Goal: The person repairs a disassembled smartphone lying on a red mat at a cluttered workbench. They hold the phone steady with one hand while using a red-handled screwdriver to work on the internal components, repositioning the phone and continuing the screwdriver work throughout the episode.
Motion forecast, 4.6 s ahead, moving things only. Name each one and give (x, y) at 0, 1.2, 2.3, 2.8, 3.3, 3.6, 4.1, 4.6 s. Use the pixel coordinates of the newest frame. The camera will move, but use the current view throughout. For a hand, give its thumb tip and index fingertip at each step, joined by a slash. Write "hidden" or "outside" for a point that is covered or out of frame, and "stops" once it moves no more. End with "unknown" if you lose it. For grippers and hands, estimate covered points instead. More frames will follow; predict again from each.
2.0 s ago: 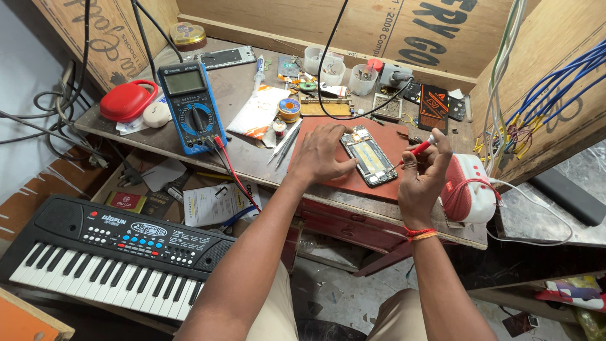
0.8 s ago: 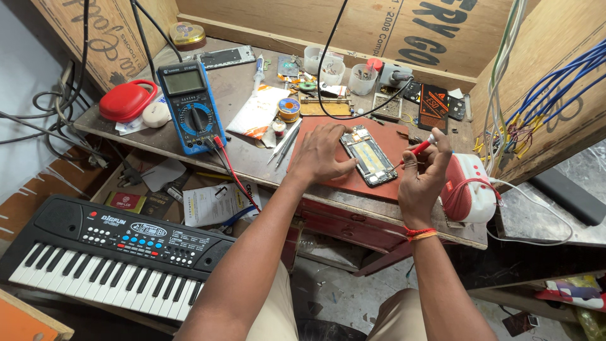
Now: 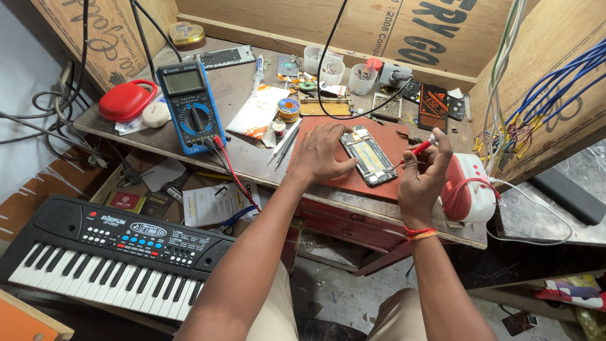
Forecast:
red-handled screwdriver: (419, 149) (417, 147) (414, 150) (409, 150) stops
right hand: (406, 149)/(435, 131) (404, 149)/(431, 130) (399, 150)/(428, 132) (396, 150)/(424, 132) stops

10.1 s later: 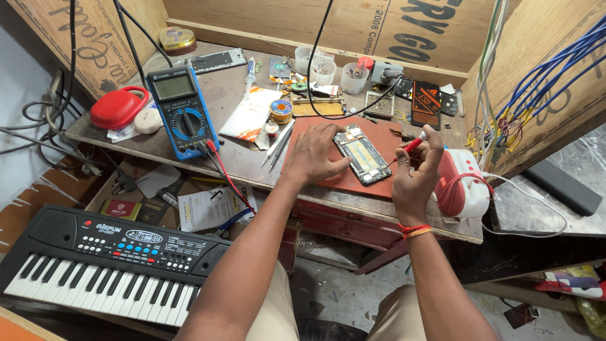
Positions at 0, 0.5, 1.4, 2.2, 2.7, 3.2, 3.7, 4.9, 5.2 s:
red-handled screwdriver: (412, 146) (413, 146) (414, 146) (413, 147) (413, 148) (424, 151) (420, 149) (410, 147) (410, 147)
left hand: (349, 161)/(341, 131) (348, 161)/(340, 131) (350, 160)/(341, 130) (348, 161)/(340, 131) (349, 162)/(341, 131) (349, 161)/(339, 131) (347, 158)/(335, 131) (357, 190)/(344, 123) (351, 177)/(338, 126)
right hand: (398, 147)/(425, 127) (399, 147)/(428, 129) (399, 146)/(428, 127) (398, 148)/(427, 128) (400, 148)/(428, 129) (416, 149)/(441, 132) (409, 150)/(431, 132) (398, 147)/(422, 128) (398, 147)/(422, 129)

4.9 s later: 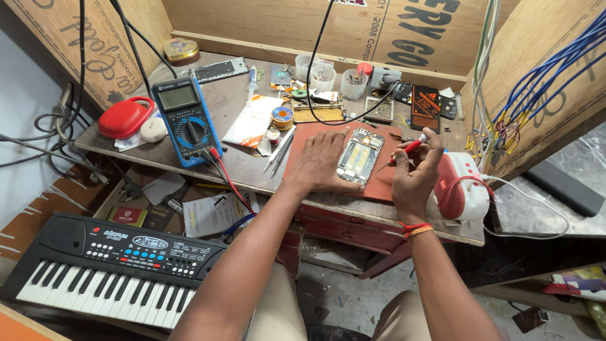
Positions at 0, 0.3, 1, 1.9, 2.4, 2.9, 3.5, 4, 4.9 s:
red-handled screwdriver: (410, 148) (410, 148) (415, 147) (420, 145) (415, 141) (374, 116) (378, 107) (374, 101) (382, 94)
left hand: (359, 192)/(345, 127) (353, 179)/(339, 129) (342, 170)/(333, 136) (345, 171)/(340, 127) (337, 151)/(334, 126) (318, 137)/(323, 128) (312, 134)/(321, 127) stops
right hand: (398, 148)/(422, 130) (398, 148)/(421, 130) (404, 147)/(426, 128) (409, 147)/(433, 128) (404, 137)/(408, 133) (367, 122)/(375, 119) (367, 111)/(373, 107) (367, 105)/(378, 100) (356, 100)/(383, 100)

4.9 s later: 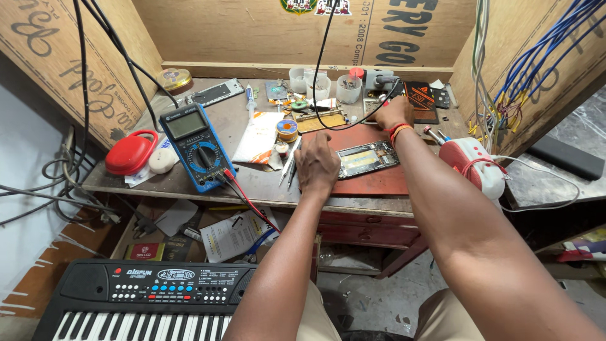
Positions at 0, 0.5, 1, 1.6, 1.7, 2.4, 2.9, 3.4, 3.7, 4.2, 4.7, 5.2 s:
red-handled screwdriver: (384, 104) (400, 123) (376, 161) (375, 167) (374, 168) (375, 168) (370, 173) stops
left hand: (322, 147)/(328, 140) (325, 149)/(326, 140) (325, 155)/(327, 146) (331, 159)/(333, 144) (336, 162)/(336, 149) (336, 160)/(340, 156) (332, 160)/(339, 160) (340, 162)/(340, 159) (335, 160)/(342, 158) (335, 163)/(346, 157) (343, 161)/(346, 158) (342, 155)/(342, 156)
right hand: (359, 113)/(386, 110) (377, 123)/(385, 130) (361, 162)/(368, 157) (365, 166)/(364, 161) (364, 167)/(363, 161) (360, 168)/(364, 163) (357, 178)/(360, 170) (361, 173)/(361, 166) (355, 177)/(359, 163) (353, 178)/(356, 159) (353, 178)/(363, 167) (362, 175)/(360, 166)

